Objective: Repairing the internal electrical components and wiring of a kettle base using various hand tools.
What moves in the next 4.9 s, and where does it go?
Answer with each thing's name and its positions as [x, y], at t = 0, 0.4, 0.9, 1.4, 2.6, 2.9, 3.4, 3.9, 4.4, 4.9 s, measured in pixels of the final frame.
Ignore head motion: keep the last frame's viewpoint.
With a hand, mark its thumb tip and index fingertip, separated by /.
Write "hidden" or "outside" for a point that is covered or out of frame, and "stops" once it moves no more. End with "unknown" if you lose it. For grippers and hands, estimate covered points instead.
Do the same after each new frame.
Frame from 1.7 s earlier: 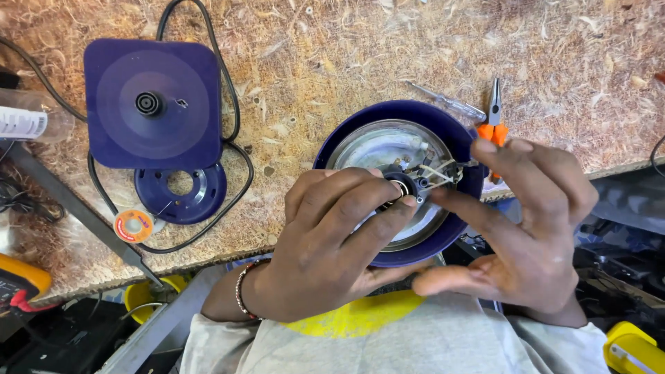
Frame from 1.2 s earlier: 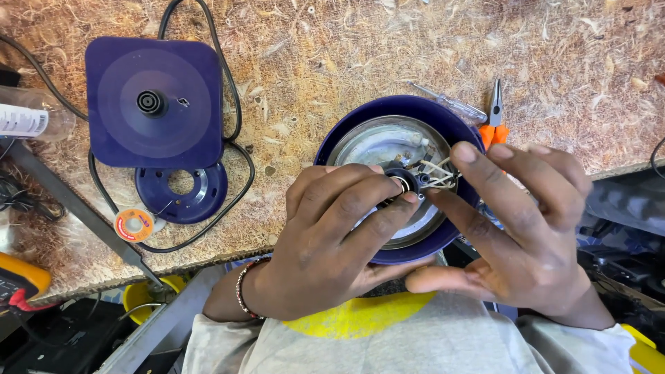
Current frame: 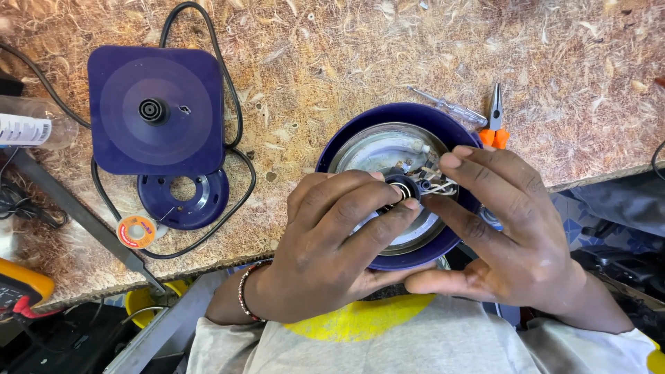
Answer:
right hand: [411, 292]/[431, 198] [410, 297]/[433, 200] [411, 294]/[432, 194] [411, 293]/[433, 201] [416, 287]/[435, 198] [415, 294]/[439, 197] [418, 291]/[442, 195] [421, 286]/[439, 192] [415, 289]/[437, 196] [415, 285]/[447, 195]

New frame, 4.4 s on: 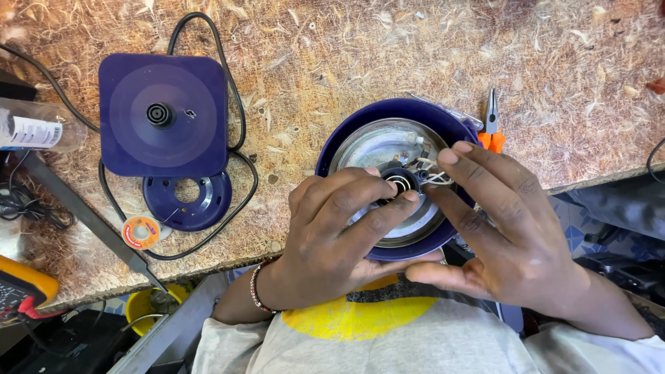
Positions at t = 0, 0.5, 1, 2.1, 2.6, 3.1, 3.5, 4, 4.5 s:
left hand: [435, 253]/[414, 196] [438, 250]/[414, 196] [435, 255]/[416, 198] [439, 266]/[418, 209] [445, 267]/[418, 206] [443, 270]/[420, 208] [442, 269]/[419, 208] stops

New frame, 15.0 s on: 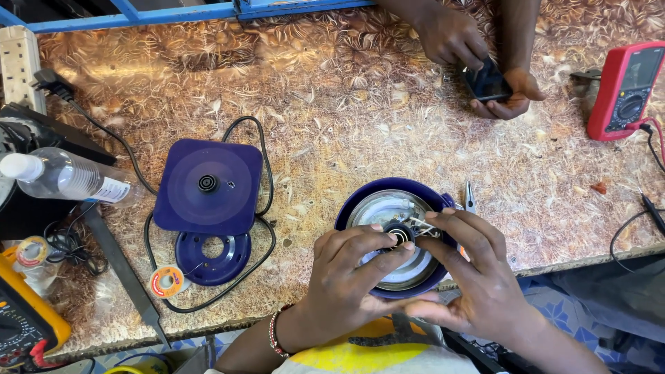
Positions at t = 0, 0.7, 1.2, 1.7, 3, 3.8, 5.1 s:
left hand: [432, 300]/[410, 249] [427, 296]/[410, 251] [428, 298]/[410, 250] [426, 301]/[410, 250] [436, 301]/[409, 249] [434, 302]/[410, 251] [410, 308]/[407, 242]
right hand: [409, 315]/[419, 243] [406, 317]/[425, 242] [408, 317]/[425, 241] [409, 313]/[425, 239] [410, 307]/[421, 242] [414, 308]/[429, 240] [432, 302]/[420, 265]

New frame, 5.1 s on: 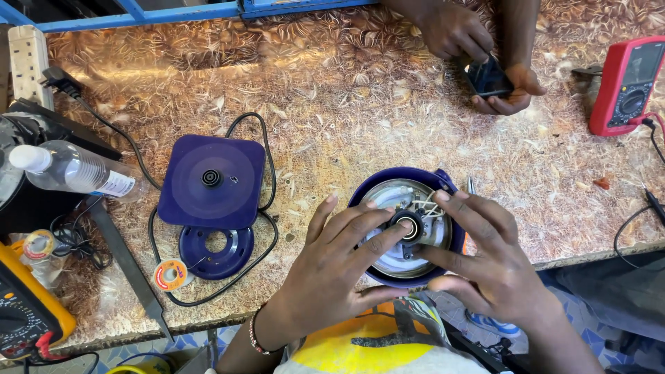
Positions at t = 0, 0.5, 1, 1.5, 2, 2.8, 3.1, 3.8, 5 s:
left hand: [411, 293]/[407, 227] [416, 290]/[411, 230] [420, 285]/[413, 230] [428, 285]/[418, 228] [418, 289]/[395, 255] [411, 274]/[398, 245] [409, 280]/[399, 244] [410, 268]/[402, 247] [420, 276]/[403, 248]
right hand: [433, 288]/[421, 252] [418, 292]/[432, 234] [420, 299]/[430, 244] [417, 300]/[429, 247] [400, 300]/[413, 258] [393, 290]/[411, 249] [394, 293]/[411, 255] stops

